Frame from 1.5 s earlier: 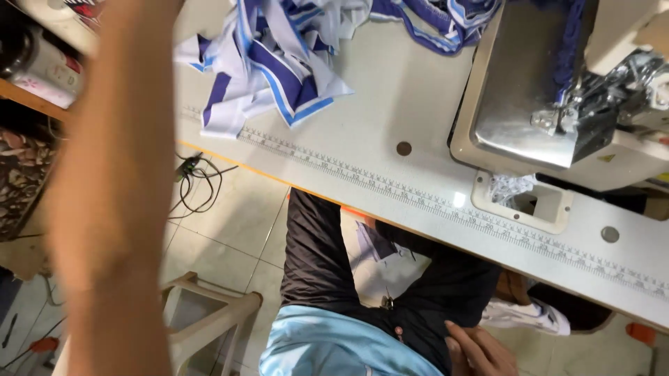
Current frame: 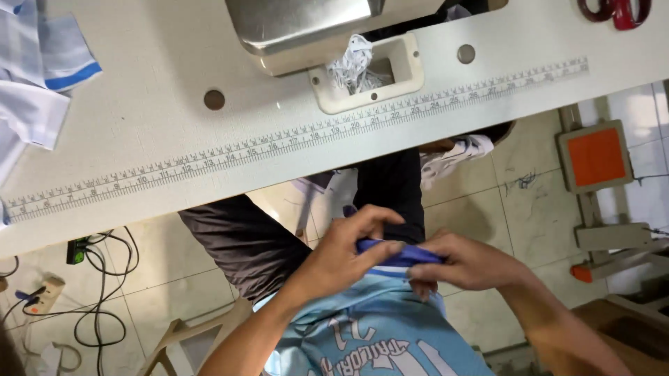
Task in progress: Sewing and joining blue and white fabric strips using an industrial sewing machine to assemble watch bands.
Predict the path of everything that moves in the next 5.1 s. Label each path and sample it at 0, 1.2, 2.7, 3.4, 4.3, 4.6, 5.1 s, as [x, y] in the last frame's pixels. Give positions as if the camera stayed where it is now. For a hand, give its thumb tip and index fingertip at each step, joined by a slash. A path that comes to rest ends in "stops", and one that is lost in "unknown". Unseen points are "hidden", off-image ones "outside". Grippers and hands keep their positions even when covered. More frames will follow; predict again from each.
blue and white striped fabric strip: [397, 256] [399, 259] [336, 99] [347, 64] [335, 109] [343, 178] [360, 212]
left hand: [397, 250]/[402, 229] [413, 268]/[406, 242] [316, 10]/[316, 10] outside [344, 364]/[347, 341] [316, 304]/[317, 289] [377, 303]/[353, 306]
right hand: [411, 278]/[409, 290] [408, 262]/[407, 251] [346, 148]/[342, 132] [349, 109]/[351, 89] [329, 213]/[346, 170] [351, 266]/[348, 262] [390, 336]/[391, 314]

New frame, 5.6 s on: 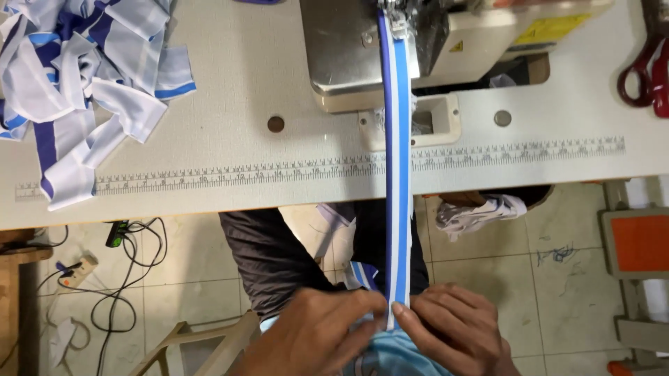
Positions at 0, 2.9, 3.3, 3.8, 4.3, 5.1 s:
blue and white striped fabric strip: [398, 198] [408, 190] [390, 212] [400, 175] [410, 136] [404, 77]
left hand: [378, 309]/[381, 303] [315, 163]/[310, 136] [392, 325]/[364, 325] [395, 343]/[373, 332] [352, 98]/[415, 90] [373, 125]/[380, 94]
right hand: [399, 334]/[393, 310] [392, 352]/[389, 354] [387, 369]/outside [389, 327]/[389, 320] unknown

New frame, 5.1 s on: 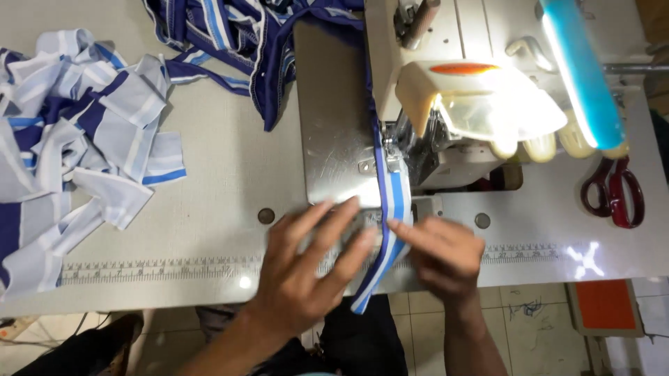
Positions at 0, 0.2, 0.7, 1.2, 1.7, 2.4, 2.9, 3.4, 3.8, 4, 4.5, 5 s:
blue and white striped fabric strip: [393, 198] [395, 211] [394, 266] [394, 273] [395, 277] [401, 282] [397, 279] [397, 277] [400, 276] [403, 286] [393, 273] [390, 260]
left hand: [363, 246]/[372, 229] [385, 274]/[363, 255] [382, 364]/[352, 349] outside/[360, 357] outside/[360, 362] outside outside/[372, 367] outside/[367, 352] [394, 320]/[368, 298] [401, 245]/[362, 241] [398, 285]/[367, 271] [366, 259]/[383, 243]
right hand: [405, 235]/[394, 224] [415, 220]/[394, 204] [397, 318]/[419, 318] [399, 346]/[435, 355] [395, 374]/[403, 373] outside outside outside outside outside outside outside

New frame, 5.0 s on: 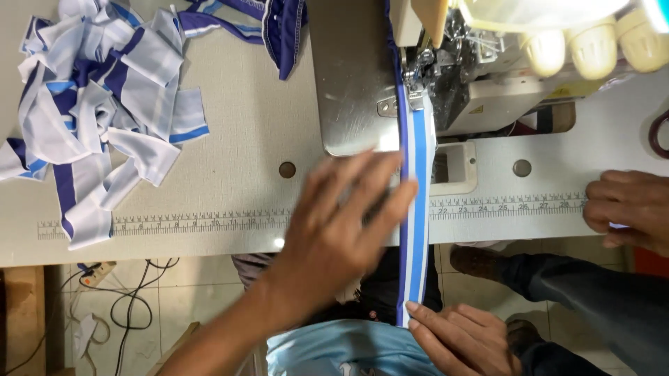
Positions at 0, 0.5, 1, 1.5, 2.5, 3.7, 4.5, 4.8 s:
blue and white striped fabric strip: [416, 204] [416, 194] [417, 156] [421, 143] [409, 89] [381, 52] stops
blue and white striped fabric strip: hidden hidden hidden hidden hidden hidden [268, 333] [268, 320]
left hand: [391, 205]/[408, 184] [381, 154]/[409, 135] [382, 158]/[409, 142] [424, 205]/[400, 189] [394, 145]/[402, 129] outside [197, 277]/[207, 295] [222, 288]/[228, 296]
right hand: [424, 339]/[412, 323] [411, 331]/[401, 313] [424, 249]/[416, 246] [433, 211]/[429, 220] [430, 146]/[429, 129] [374, 319]/[369, 304] [358, 301]/[402, 266] [349, 322]/[280, 301]

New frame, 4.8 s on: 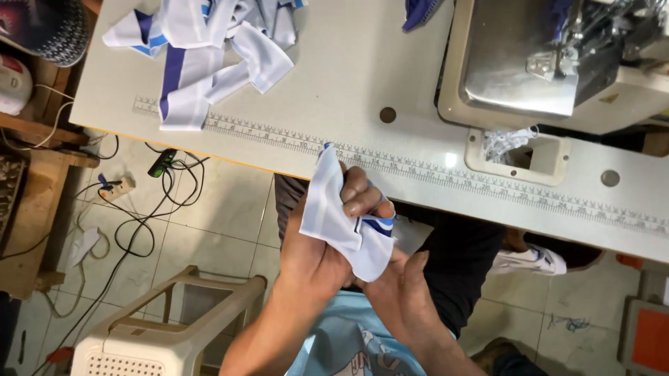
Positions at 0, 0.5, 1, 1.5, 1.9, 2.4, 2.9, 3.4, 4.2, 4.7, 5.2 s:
blue and white striped fabric strip: [350, 225] [426, 263] [477, 260] [477, 246] [469, 264] [461, 249] [446, 258] [479, 236] [526, 139] [540, 131] [544, 124]
left hand: [333, 173]/[340, 180] [453, 274]/[459, 237] [479, 247]/[495, 243] [470, 275]/[490, 259] [502, 286]/[509, 269] [469, 250]/[466, 240] [490, 288]/[489, 254] [535, 233]/[507, 244] [548, 80]/[546, 72] [537, 66]/outside [548, 79]/[552, 78]
right hand: [422, 251]/[344, 226] [462, 266]/[449, 250] [519, 263]/[509, 257] [500, 269]/[522, 245] [508, 284]/[531, 255] [448, 295]/[514, 205] [499, 258]/[507, 228] [443, 260]/[521, 206] [493, 177]/[503, 163] [507, 164]/[522, 151] [506, 166]/[521, 153]

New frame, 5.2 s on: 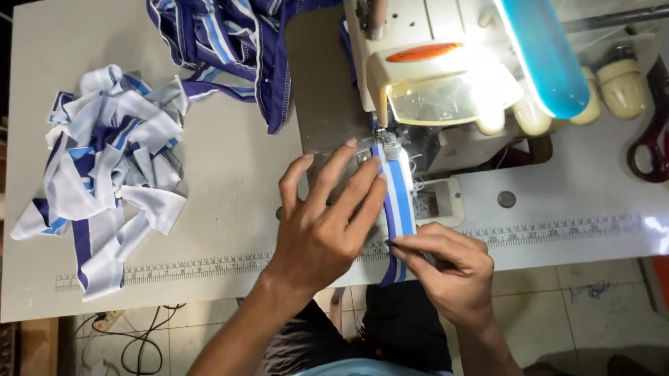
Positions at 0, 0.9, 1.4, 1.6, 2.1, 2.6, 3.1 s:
blue and white striped fabric strip: [397, 214] [402, 213] [397, 349] [397, 364] outside [398, 372] [405, 307]
left hand: [373, 185]/[379, 181] [310, 359]/[326, 357] outside outside outside outside outside
right hand: [390, 251]/[394, 239] [367, 290]/[367, 268] outside outside outside outside outside

